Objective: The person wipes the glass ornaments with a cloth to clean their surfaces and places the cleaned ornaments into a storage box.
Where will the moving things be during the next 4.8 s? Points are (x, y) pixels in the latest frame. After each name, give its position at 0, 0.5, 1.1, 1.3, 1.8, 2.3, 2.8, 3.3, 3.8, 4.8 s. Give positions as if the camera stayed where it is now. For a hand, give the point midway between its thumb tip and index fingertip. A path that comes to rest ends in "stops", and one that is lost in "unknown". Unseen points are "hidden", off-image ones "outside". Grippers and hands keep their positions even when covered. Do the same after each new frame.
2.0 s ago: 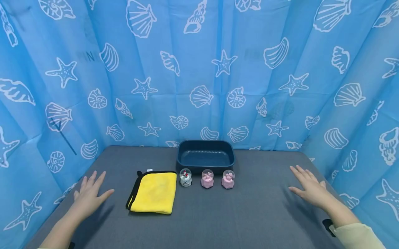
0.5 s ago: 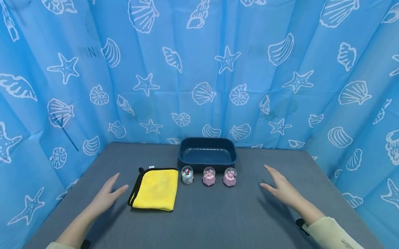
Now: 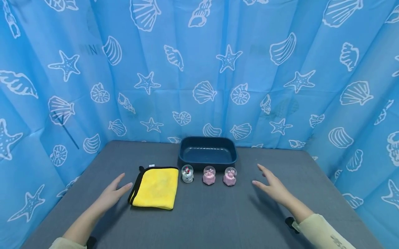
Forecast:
yellow cloth with black trim: (155, 187) (155, 187) (155, 187) (155, 187) (155, 187) (155, 187) (157, 188) (157, 187) (155, 188) (156, 173)
glass snow globe with pink base: (230, 176) (230, 176) (230, 176) (230, 176) (230, 176) (230, 176) (230, 176) (231, 178) (233, 177) (236, 164)
right hand: (258, 173) (251, 174) (243, 171) (240, 172) (236, 172) (234, 173) (234, 174) (235, 176) (236, 174) (239, 160)

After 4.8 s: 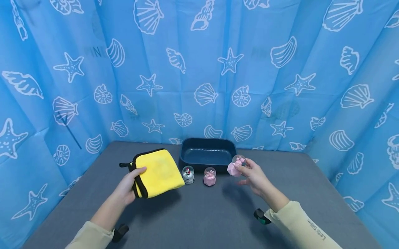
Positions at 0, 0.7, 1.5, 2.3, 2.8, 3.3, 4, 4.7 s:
yellow cloth with black trim: (157, 174) (165, 171) (167, 167) (175, 165) (179, 168) (188, 171) (199, 173) (199, 175)
glass snow globe with pink base: (236, 165) (235, 162) (232, 162) (224, 164) (221, 165) (216, 168) (215, 168) (209, 168)
left hand: (151, 168) (159, 167) (161, 165) (171, 163) (177, 164) (187, 164) (192, 166) (201, 163)
right hand: (240, 161) (237, 160) (235, 160) (227, 164) (224, 164) (219, 167) (217, 167) (209, 168)

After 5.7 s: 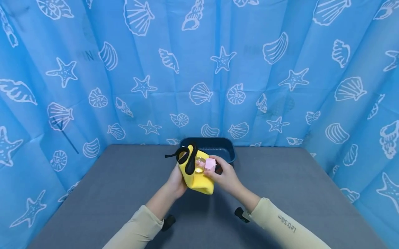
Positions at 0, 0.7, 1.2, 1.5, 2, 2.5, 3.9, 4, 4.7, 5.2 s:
yellow cloth with black trim: (195, 172) (195, 174) (194, 174) (196, 175) (193, 174) (196, 173) (194, 176) (194, 177) (192, 181) (197, 174)
glass snow globe with pink base: (206, 165) (205, 171) (204, 169) (207, 166) (207, 163) (208, 163) (206, 168) (206, 169) (202, 175) (209, 166)
left hand: (196, 156) (198, 160) (193, 159) (198, 160) (197, 162) (197, 161) (197, 161) (200, 161) (195, 165) (199, 161)
right hand: (210, 165) (207, 171) (209, 169) (210, 166) (212, 163) (211, 162) (207, 168) (207, 169) (208, 174) (211, 166)

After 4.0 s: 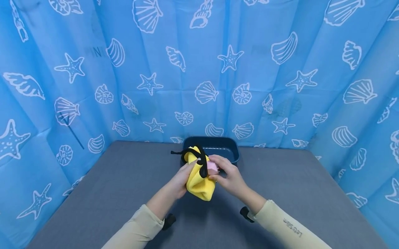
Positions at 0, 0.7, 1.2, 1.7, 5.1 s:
right hand: (212, 168) (213, 174) (216, 166) (213, 169) (220, 163)

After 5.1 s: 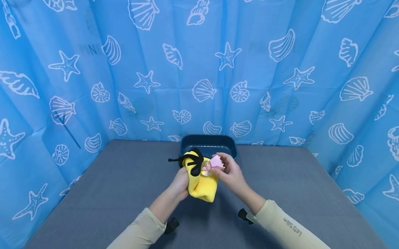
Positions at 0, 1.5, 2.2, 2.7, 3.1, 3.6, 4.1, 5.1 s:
glass snow globe with pink base: (213, 165) (213, 165) (216, 165) (222, 162) (219, 163) (218, 165) (218, 168) (217, 174)
right hand: (218, 162) (216, 163) (217, 164) (223, 162) (221, 161) (220, 167) (216, 169) (214, 171)

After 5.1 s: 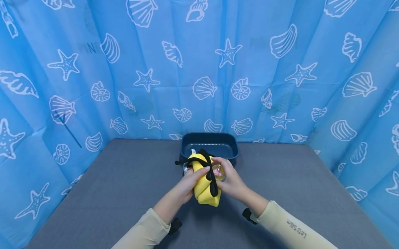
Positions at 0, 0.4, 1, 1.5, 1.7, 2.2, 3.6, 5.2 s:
left hand: (213, 167) (207, 165) (203, 163) (202, 160) (206, 164) (201, 160) stops

